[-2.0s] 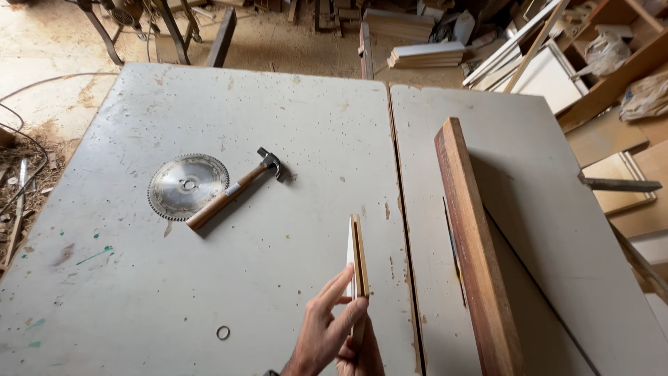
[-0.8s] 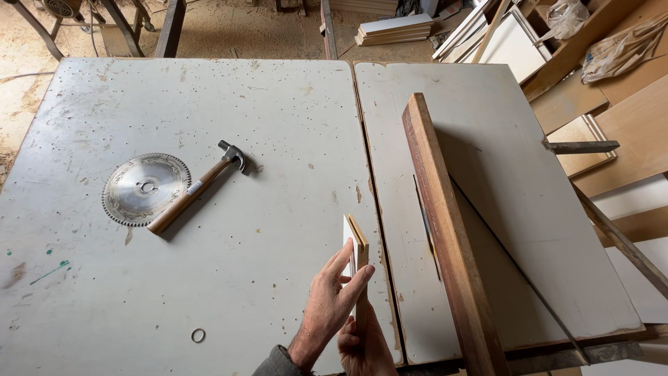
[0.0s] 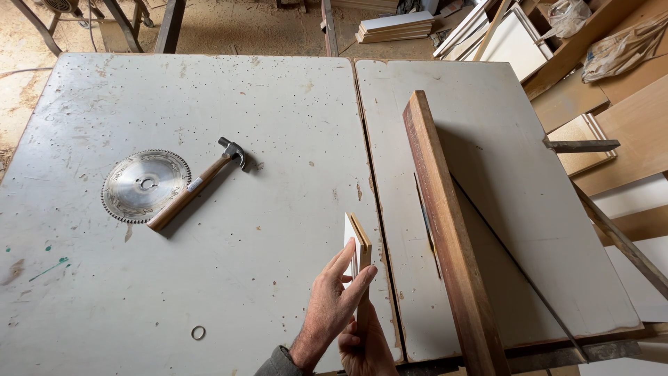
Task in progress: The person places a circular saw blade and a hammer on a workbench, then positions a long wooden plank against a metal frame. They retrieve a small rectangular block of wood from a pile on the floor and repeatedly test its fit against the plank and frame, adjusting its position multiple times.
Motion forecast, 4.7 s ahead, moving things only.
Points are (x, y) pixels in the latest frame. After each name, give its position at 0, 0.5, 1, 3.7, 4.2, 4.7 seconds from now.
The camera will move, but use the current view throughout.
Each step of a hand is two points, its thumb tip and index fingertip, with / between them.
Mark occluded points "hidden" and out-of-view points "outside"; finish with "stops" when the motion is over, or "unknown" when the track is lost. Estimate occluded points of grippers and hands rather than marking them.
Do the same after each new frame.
small white grooved wood block: (357, 261) (376, 325) (453, 358) (459, 278) (462, 283) (448, 346)
left hand: (372, 270)/(352, 241) (377, 316)/(374, 239) (414, 306)/(429, 318) (462, 294)/(438, 268) (466, 299)/(440, 270) (451, 310)/(444, 319)
right hand: (364, 303)/(354, 289) (397, 344)/(387, 340) outside unknown

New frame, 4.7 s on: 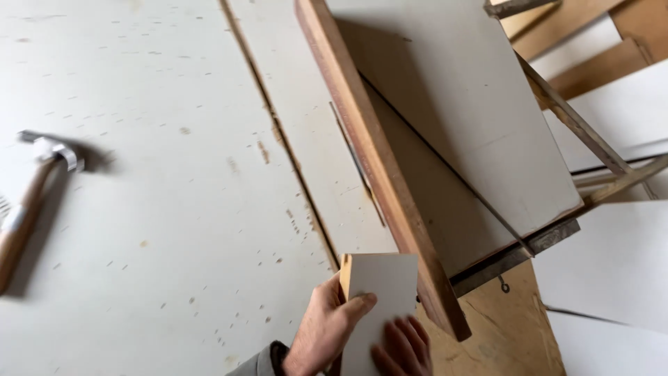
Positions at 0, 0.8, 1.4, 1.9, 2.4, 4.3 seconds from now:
small white grooved wood block: (378, 308) (310, 348) (228, 309) (190, 293) (193, 298) (378, 332)
left hand: (369, 297)/(367, 290) outside/(301, 358) (187, 317)/(190, 311) (150, 296)/(148, 294) (163, 297)/(149, 298) (415, 354)/(375, 300)
right hand: (361, 371)/(374, 343) (309, 351)/(314, 321) (338, 363)/(339, 331) (398, 355)/(396, 347) (389, 350)/(386, 341) outside/(340, 373)

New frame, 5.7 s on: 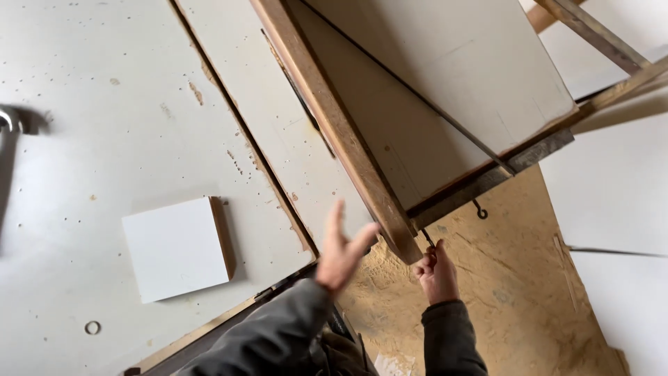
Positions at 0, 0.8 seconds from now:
left hand: (378, 225)/(337, 199) (416, 219)/(377, 195)
right hand: (446, 242)/(430, 251) (426, 239)/(433, 247)

